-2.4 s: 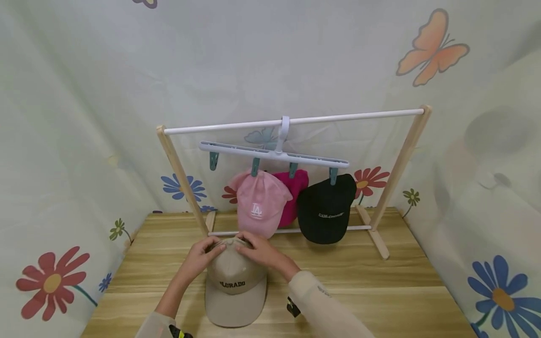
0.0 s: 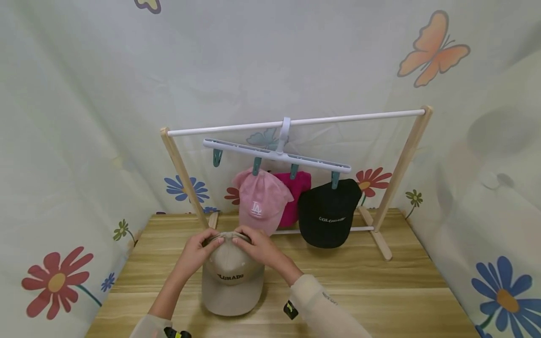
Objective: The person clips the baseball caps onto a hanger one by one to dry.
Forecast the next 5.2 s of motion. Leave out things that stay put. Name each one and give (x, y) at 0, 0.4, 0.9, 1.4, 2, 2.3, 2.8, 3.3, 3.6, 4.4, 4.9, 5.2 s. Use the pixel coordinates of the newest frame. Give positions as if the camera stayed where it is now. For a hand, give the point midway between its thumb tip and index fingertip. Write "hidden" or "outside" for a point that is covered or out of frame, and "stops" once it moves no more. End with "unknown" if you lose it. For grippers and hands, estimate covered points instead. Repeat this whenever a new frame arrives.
beige Colorado baseball cap: (232, 275) (234, 274) (233, 273) (235, 270) (238, 268) (239, 267) (241, 266) (244, 267) (242, 266) (242, 259) (239, 255) (239, 255)
left hand: (229, 236) (231, 235) (230, 234) (234, 231) (236, 229) (238, 228) (239, 226) (240, 227) (238, 225) (239, 218) (236, 215) (235, 214)
right hand: (238, 236) (240, 235) (239, 234) (242, 232) (245, 230) (246, 229) (247, 229) (247, 229) (246, 227) (247, 220) (244, 216) (243, 215)

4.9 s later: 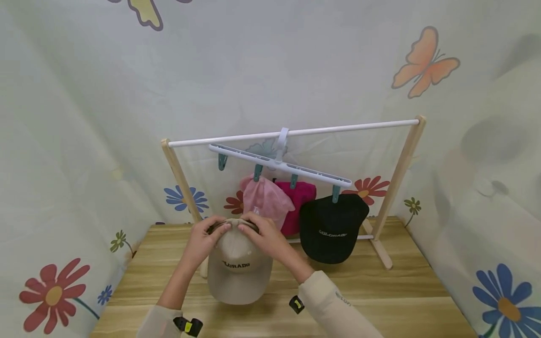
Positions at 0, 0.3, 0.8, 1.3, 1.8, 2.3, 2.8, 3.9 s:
beige Colorado baseball cap: (238, 264) (239, 263) (239, 261) (237, 260) (238, 258) (237, 254) (237, 253) (233, 250)
left hand: (235, 223) (235, 222) (236, 221) (234, 220) (235, 217) (233, 215) (232, 213) (230, 210)
right hand: (244, 224) (243, 223) (243, 222) (242, 221) (242, 218) (241, 215) (241, 212) (238, 210)

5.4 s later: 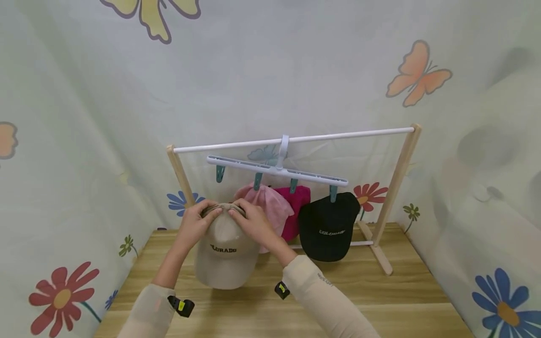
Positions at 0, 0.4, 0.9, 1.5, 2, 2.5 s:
left hand: (227, 207) (228, 206) (229, 203) (221, 182) (222, 169) (231, 167)

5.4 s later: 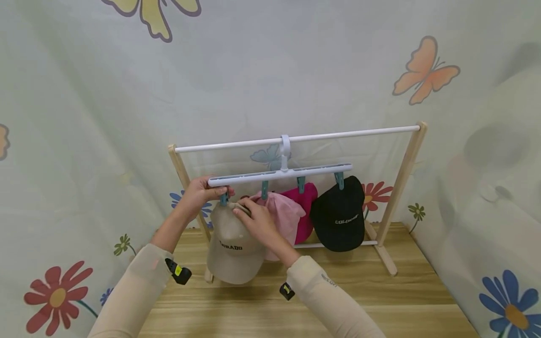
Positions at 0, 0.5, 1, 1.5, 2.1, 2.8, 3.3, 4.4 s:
beige Colorado baseball cap: (235, 245) (234, 244) (233, 244) (233, 244) (232, 242) (233, 239) (233, 238) (240, 229)
right hand: (240, 206) (240, 206) (240, 206) (240, 206) (240, 208) (243, 210) (246, 211) (261, 213)

